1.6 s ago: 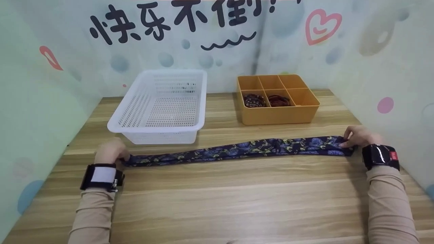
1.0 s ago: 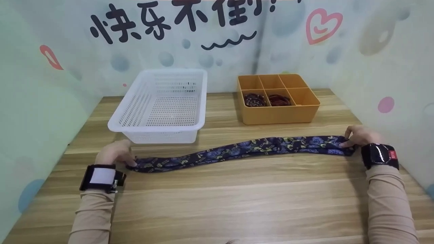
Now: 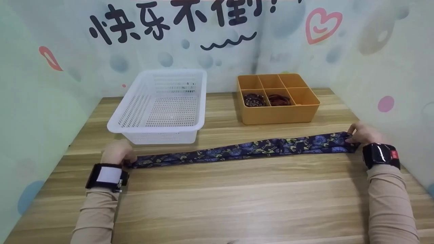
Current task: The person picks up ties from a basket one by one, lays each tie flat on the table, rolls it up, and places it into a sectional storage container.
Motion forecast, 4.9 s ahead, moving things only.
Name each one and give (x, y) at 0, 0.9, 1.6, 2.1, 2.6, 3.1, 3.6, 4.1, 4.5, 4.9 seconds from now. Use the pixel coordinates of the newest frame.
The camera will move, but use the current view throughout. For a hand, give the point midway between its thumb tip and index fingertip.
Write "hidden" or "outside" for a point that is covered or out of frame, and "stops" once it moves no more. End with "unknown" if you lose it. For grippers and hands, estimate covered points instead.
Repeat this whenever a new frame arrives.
left hand: (129, 156) (133, 158) (142, 155) (144, 153) (147, 152) (150, 151) (148, 152) (151, 151) (148, 152) (147, 150)

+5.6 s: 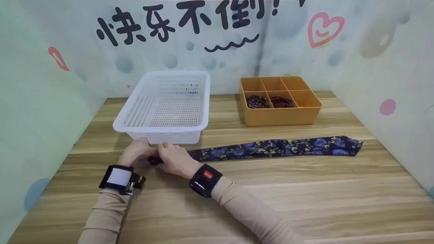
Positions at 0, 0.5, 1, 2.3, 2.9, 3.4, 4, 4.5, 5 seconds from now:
left hand: (152, 150) (156, 153) (161, 153) (164, 152) (166, 154) (165, 153) (170, 153) (170, 152) (174, 153)
right hand: (160, 153) (155, 151) (162, 155) (171, 150) (170, 154) (175, 156) (175, 156) (173, 155) (178, 157)

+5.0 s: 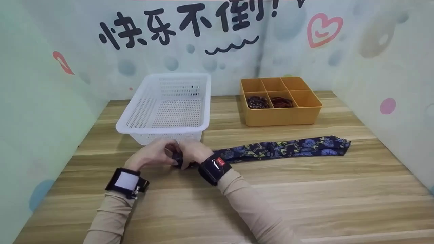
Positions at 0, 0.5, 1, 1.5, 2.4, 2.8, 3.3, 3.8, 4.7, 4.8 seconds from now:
left hand: (176, 154) (178, 154) (179, 154) (180, 156) (183, 156) (183, 156) (181, 156) (182, 156) (186, 154) (186, 154)
right hand: (180, 158) (182, 156) (183, 155) (183, 156) (187, 156) (193, 157) (200, 153) (199, 149) (192, 154) (192, 153)

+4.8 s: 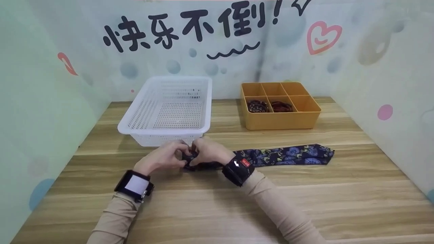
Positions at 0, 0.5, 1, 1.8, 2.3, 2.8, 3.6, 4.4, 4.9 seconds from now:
navy floral tie: (258, 157) (258, 157) (259, 159) (261, 160) (261, 159) (260, 158) (224, 166) (221, 166) (218, 167)
left hand: (186, 156) (191, 155) (193, 156) stops
right hand: (192, 156) (198, 156) (198, 155) (200, 156) (199, 156) (204, 157) stops

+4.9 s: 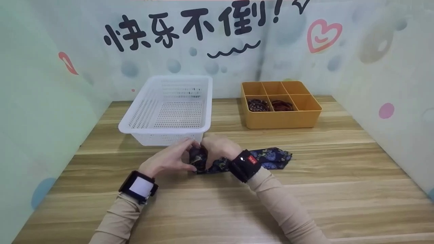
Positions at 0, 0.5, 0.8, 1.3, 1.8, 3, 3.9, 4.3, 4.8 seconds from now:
navy floral tie: (218, 165) (217, 165) (217, 166) (216, 167) (205, 165) (208, 167) (201, 164) (205, 162) (203, 165)

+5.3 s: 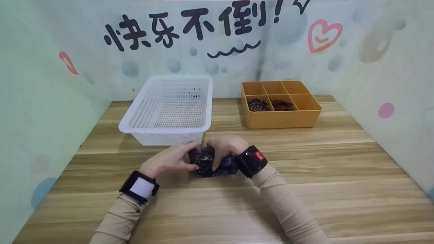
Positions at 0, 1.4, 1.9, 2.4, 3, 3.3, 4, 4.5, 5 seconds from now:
navy floral tie: (205, 163) (206, 165) (204, 165) (202, 166) (203, 166) (202, 169) (223, 163) (287, 106) (311, 90)
left hand: (198, 156) (199, 156) (201, 156) (200, 156) (202, 151) (202, 149) (217, 148) (251, 121) (255, 115)
right hand: (211, 157) (209, 158) (208, 158) (207, 156) (201, 148) (197, 159) (221, 157) (287, 102) (312, 84)

